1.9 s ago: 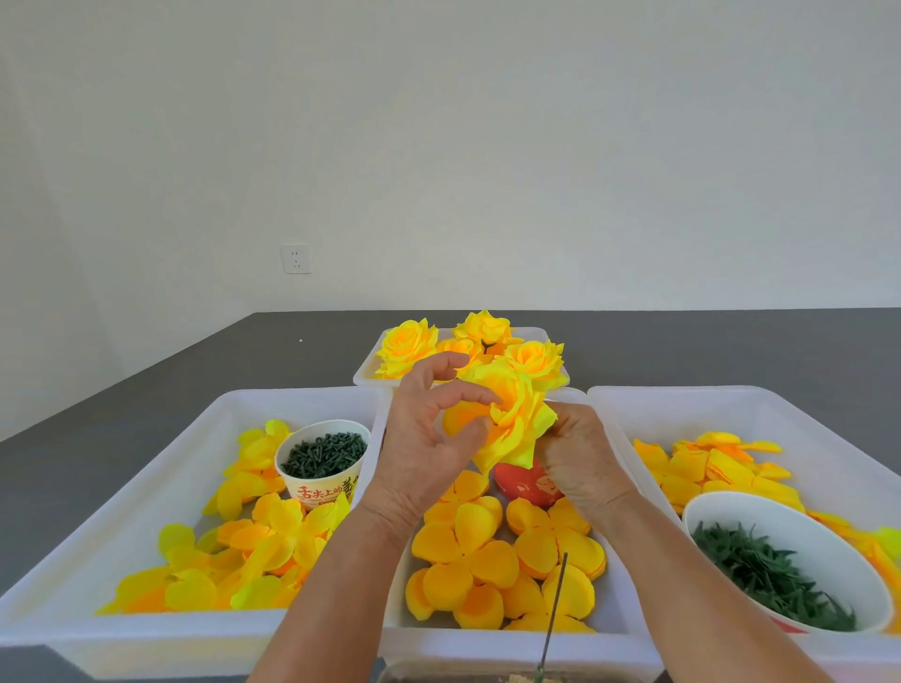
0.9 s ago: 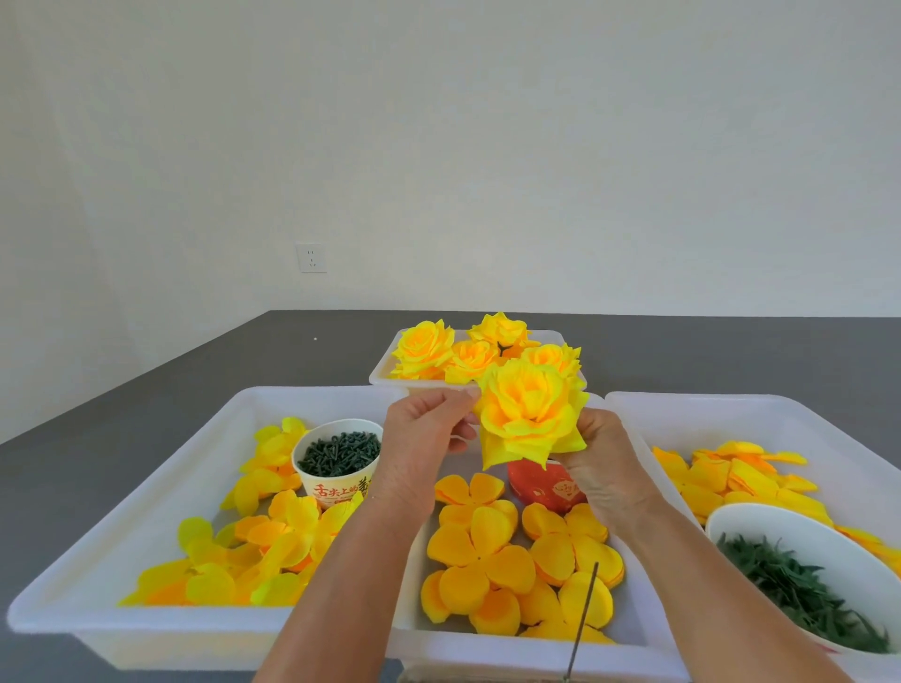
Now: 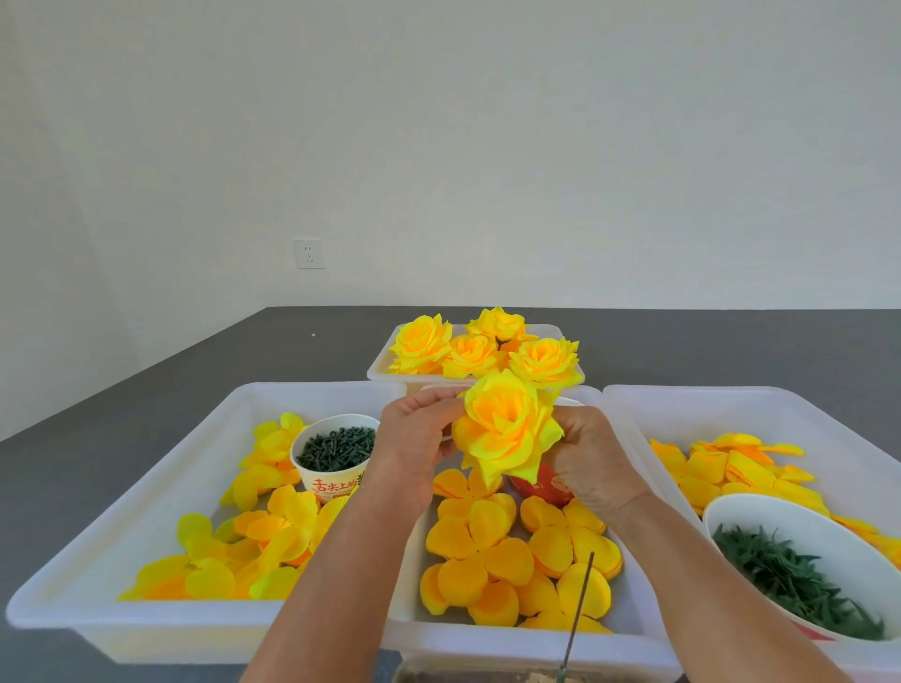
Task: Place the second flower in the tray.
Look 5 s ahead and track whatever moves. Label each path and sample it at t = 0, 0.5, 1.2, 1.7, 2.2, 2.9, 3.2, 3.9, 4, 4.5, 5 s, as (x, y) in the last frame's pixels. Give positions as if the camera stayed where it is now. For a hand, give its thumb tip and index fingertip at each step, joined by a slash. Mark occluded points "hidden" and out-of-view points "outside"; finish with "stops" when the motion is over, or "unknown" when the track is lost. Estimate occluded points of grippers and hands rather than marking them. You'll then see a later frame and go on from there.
yellow fabric rose: (505, 425) (511, 421) (510, 419) (512, 428) (513, 440) (514, 411) (521, 397) (531, 397) (531, 393) (531, 400) (538, 388)
left hand: (476, 401)/(482, 395) (470, 390)/(481, 392) (480, 425)/(466, 426) (477, 398)/(473, 404) (499, 411)/(507, 394) (478, 408)/(479, 368) (457, 373)/(464, 367) (487, 401)/(488, 415) (481, 391)/(490, 407) (500, 408)/(499, 404) (490, 396)/(505, 404)
right hand: (516, 437)/(502, 425) (514, 436)/(509, 431) (532, 429)/(527, 433) (524, 423)/(517, 425) (522, 429)/(514, 408) (523, 414)/(514, 416) (518, 415)/(516, 414) (516, 416)/(522, 413) (516, 415)/(519, 407) (540, 410)/(537, 415) (532, 412)/(536, 413)

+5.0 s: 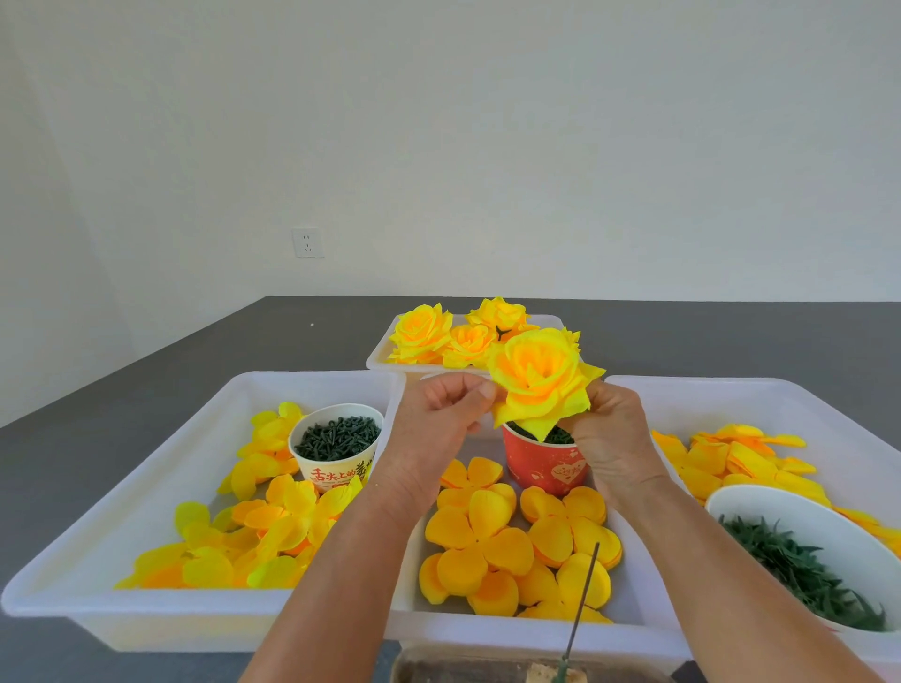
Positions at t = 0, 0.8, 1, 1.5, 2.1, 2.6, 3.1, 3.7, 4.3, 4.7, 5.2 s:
yellow fabric rose: (541, 377) (535, 381) (533, 379) (524, 398) (526, 398) (513, 408) (500, 405) (491, 438) (520, 385) (530, 381) (518, 400)
left hand: (491, 385)/(506, 393) (498, 392)/(509, 393) (485, 380)/(498, 388) (491, 412)/(488, 404) (489, 410)/(486, 408) (472, 381)/(473, 380) (456, 381)/(462, 373) (461, 383)/(465, 374) (444, 356)/(461, 369) (470, 376)/(473, 381) (479, 385)/(476, 417)
right hand: (533, 402)/(538, 403) (511, 411)/(511, 400) (508, 421)/(508, 410) (521, 417)/(529, 421) (536, 409)/(535, 420) (507, 430)/(510, 425) (493, 433)/(491, 423) (494, 456)/(492, 450) (505, 414)/(509, 402) (521, 395)/(526, 404) (527, 409)/(528, 418)

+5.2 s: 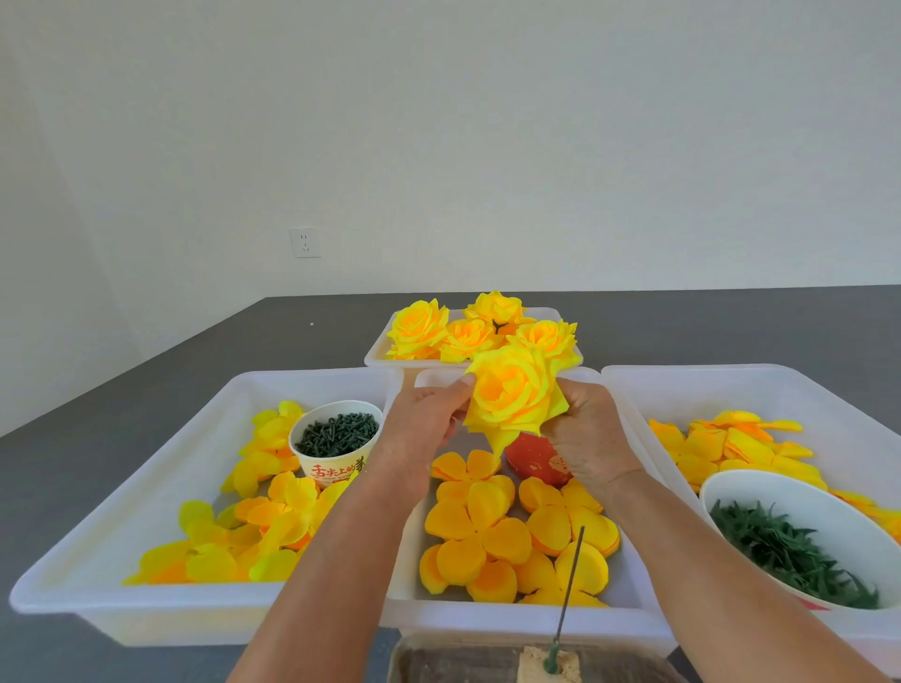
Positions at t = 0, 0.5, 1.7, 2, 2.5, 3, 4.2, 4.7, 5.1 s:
yellow fabric rose: (512, 391) (506, 399) (519, 380) (536, 368) (519, 378) (522, 366) (523, 373) (530, 367) (525, 373)
left hand: (473, 378)/(471, 410) (452, 383)/(461, 393) (465, 367)/(474, 381) (468, 368)/(469, 391) (479, 364)/(484, 380) (452, 347)/(477, 360) (484, 391)/(483, 403) (479, 366)/(476, 395) (491, 394)/(495, 401)
right hand: (522, 401)/(524, 409) (521, 411)/(516, 410) (521, 397)/(527, 403) (550, 383)/(551, 395) (515, 397)/(521, 404) (501, 391)/(508, 390) (513, 393)/(520, 395) (527, 385)/(532, 395) (522, 394)/(526, 398)

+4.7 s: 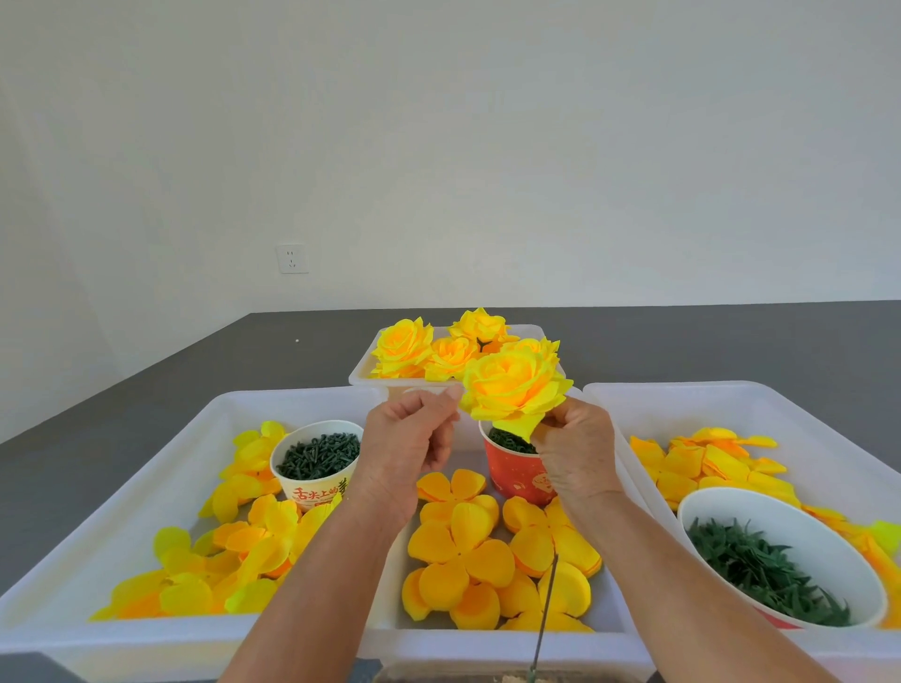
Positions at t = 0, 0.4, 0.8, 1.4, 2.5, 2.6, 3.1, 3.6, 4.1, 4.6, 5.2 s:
yellow fabric rose: (512, 387) (507, 394) (509, 395) (504, 398) (479, 416) (471, 414) (474, 413) (472, 419) (488, 396) (489, 314) (476, 332)
left hand: (461, 387)/(458, 417) (473, 415)/(477, 423) (490, 430)/(483, 435) (475, 414)/(463, 426) (440, 388)/(454, 389) (432, 387)/(443, 388) (436, 400)/(429, 387) (446, 398)/(429, 386) (455, 395)/(440, 384) (469, 406)/(458, 391) (484, 387)/(475, 385)
right hand: (509, 405)/(514, 415) (505, 414)/(508, 418) (504, 414)/(508, 420) (491, 418)/(502, 417) (475, 437)/(478, 430) (486, 430)/(484, 423) (523, 386)/(488, 404) (485, 418)/(478, 413) (500, 400)/(493, 396) (494, 321)/(505, 325) (503, 337)/(506, 339)

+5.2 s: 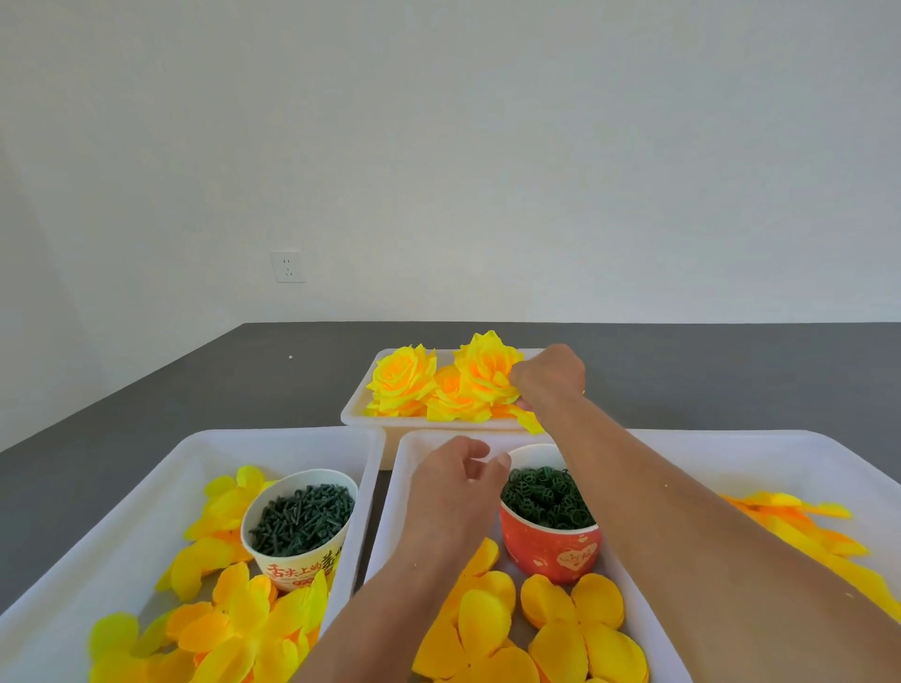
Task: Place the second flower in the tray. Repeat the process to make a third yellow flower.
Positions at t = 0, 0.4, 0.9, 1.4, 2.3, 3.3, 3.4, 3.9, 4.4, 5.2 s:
yellow fabric rose: (490, 366) (482, 301) (436, 358) (439, 345) (434, 353) stops
yellow-green petal layer: hidden hidden hidden hidden outside outside outside (222, 663) (224, 637) (288, 579)
yellow-green petal layer: hidden hidden hidden hidden hidden hidden hidden (307, 573) (312, 544) (306, 500)
yellow-green petal layer: hidden hidden hidden hidden hidden hidden hidden (283, 591) (282, 563) (267, 532)
left hand: (503, 445)/(490, 438) (493, 447)/(485, 443) (488, 447)/(483, 451) (479, 448)/(477, 469) (241, 544)/(234, 551) (228, 591)/(258, 558) (278, 593)/(298, 547) (319, 553)/(292, 574) (322, 537)/(305, 547) (282, 491)/(281, 538)
right hand: (521, 372)/(524, 374) (510, 304)/(512, 302) (457, 349)/(455, 339) (474, 336)/(473, 332) (353, 493)/(361, 526) (326, 547)/(331, 569) (325, 548)/(330, 570) (315, 541)/(324, 561) (289, 586)/(312, 562) (314, 498)/(320, 528)

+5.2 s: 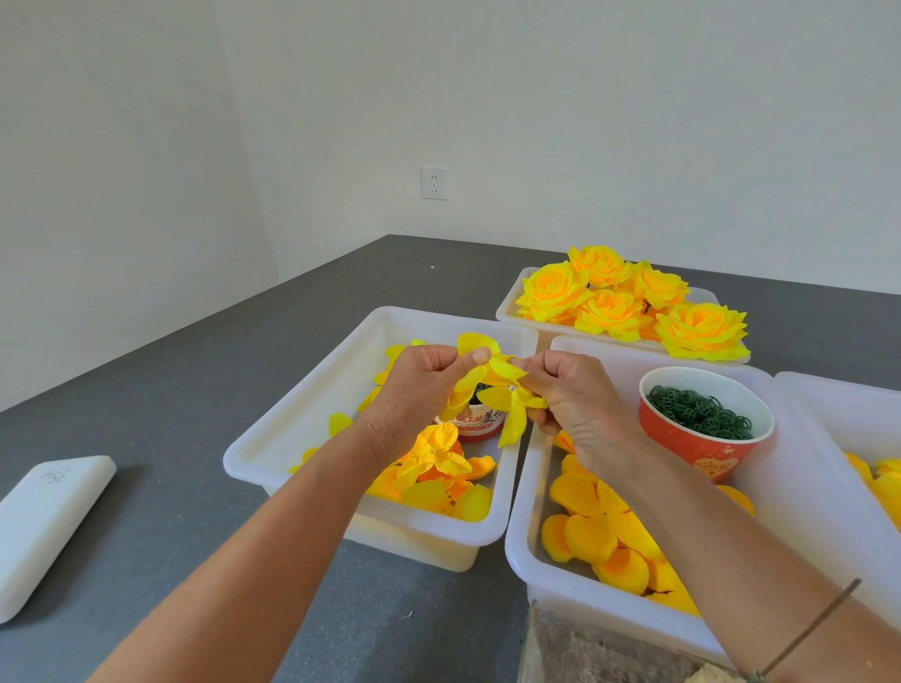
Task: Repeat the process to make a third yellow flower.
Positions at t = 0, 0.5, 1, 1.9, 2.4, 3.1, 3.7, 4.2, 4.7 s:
yellow-green petal layer: (510, 394) (479, 368) (454, 439) (460, 477) (460, 477) (460, 477) hidden hidden hidden
yellow-green petal layer: (481, 366) (475, 348) (459, 323) (482, 378) (451, 448) (458, 463) (458, 463) hidden hidden
yellow-green petal layer: (467, 375) (460, 345) (422, 324) (438, 340) (437, 349) (442, 436) hidden hidden hidden
left hand: (487, 344)/(472, 384) (454, 344)/(457, 359) (437, 335)/(430, 336) (436, 334)/(447, 337) (440, 326)/(445, 347) (486, 387)/(475, 420) (573, 363)/(555, 382) (613, 400)/(591, 419) (632, 413)/(608, 422)
right hand: (506, 357)/(509, 380) (488, 378)/(491, 361) (464, 408)/(455, 397) (486, 384)/(480, 393) (459, 414)/(462, 387) (529, 355)/(516, 360) (625, 424)/(640, 446) (607, 497)/(623, 478) (622, 489)/(635, 466)

